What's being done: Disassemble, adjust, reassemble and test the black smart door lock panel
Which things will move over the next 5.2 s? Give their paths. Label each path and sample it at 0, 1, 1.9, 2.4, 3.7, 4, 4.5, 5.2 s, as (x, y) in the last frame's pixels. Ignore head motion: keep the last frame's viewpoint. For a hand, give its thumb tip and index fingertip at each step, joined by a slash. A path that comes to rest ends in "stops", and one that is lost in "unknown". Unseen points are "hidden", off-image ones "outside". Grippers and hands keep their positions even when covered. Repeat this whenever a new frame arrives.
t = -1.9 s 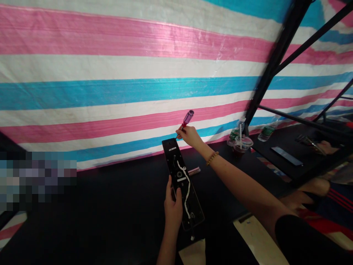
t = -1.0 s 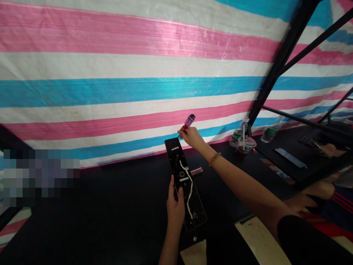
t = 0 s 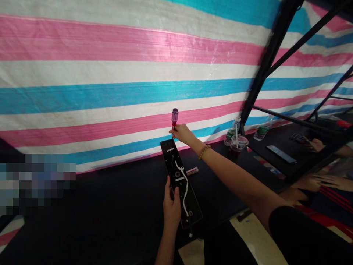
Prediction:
screwdriver with purple and red handle: (174, 125) (173, 126) (261, 202) (252, 204) (242, 196) (221, 186) (213, 182) (209, 184)
left hand: (176, 186)/(168, 177) (177, 187)/(169, 177) (151, 188)/(150, 186) (174, 197)/(170, 196) (179, 204)/(175, 198) (181, 202)/(174, 192) stops
right hand: (170, 132)/(171, 135) (169, 132)/(170, 135) (245, 198)/(239, 200) (234, 200)/(225, 202) (223, 191)/(215, 192) (206, 182)/(200, 183) (200, 181)/(197, 182) (197, 184)/(193, 185)

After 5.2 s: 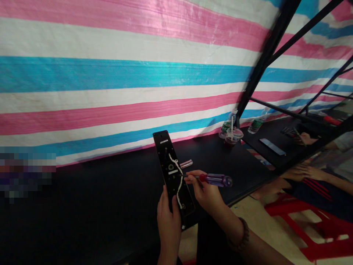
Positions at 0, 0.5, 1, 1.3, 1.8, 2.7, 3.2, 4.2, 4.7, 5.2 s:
screwdriver with purple and red handle: (202, 177) (190, 168) (187, 163) (189, 164) (188, 165) (197, 164) (198, 168) (212, 152) (204, 163) (203, 165)
left hand: (173, 197)/(167, 186) (173, 197)/(167, 185) (173, 197)/(167, 186) (173, 198)/(167, 186) (174, 198)/(167, 186) (174, 197)/(168, 185) (173, 196)/(166, 186) (165, 191)/(164, 184) (156, 160)/(162, 158) (158, 159)/(165, 159)
right hand: (190, 178)/(185, 178) (181, 171)/(181, 177) (179, 170)/(179, 173) (180, 170)/(178, 172) (179, 172)/(179, 176) (183, 167)/(183, 169) (188, 172)/(186, 175) (210, 157)/(207, 164) (204, 165)/(206, 167) (173, 152)/(170, 152)

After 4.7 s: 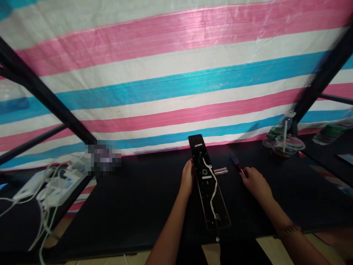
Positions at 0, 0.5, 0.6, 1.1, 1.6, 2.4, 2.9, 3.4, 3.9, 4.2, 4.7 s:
left hand: (191, 161)/(196, 159) (192, 160)/(199, 161) (194, 160)/(198, 159) (194, 161)/(197, 160) (195, 161)/(197, 159) (194, 161)/(190, 152) (194, 161)/(190, 152) (194, 160)/(190, 152) (193, 162)/(190, 153) stops
right hand: (242, 173)/(244, 176) (207, 155)/(203, 154) (209, 156)/(204, 153) (206, 161)/(204, 152) stops

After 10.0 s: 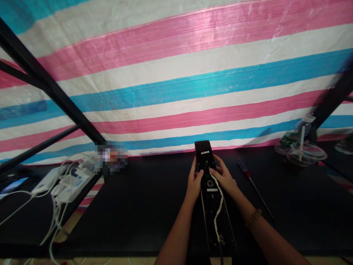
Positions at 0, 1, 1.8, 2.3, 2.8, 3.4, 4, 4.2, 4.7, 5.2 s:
right hand: (210, 169)/(213, 156) (211, 168)/(212, 156) (216, 165)/(213, 156) (216, 166)/(214, 157) (215, 167)/(210, 167) (214, 166)/(210, 167) (213, 165)/(211, 174) (213, 165)/(211, 174) (214, 165)/(210, 167) (214, 166)/(210, 165)

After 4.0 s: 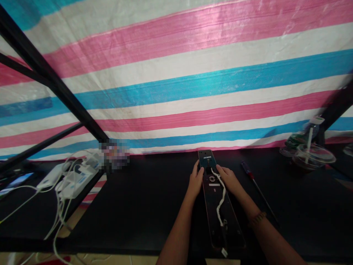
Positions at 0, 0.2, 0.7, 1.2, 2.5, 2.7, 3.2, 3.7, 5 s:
right hand: (216, 165)/(214, 174) (216, 165)/(214, 174) (217, 165)/(212, 167) (217, 166)/(212, 165) (218, 165)/(217, 157) (217, 165)/(215, 159) stops

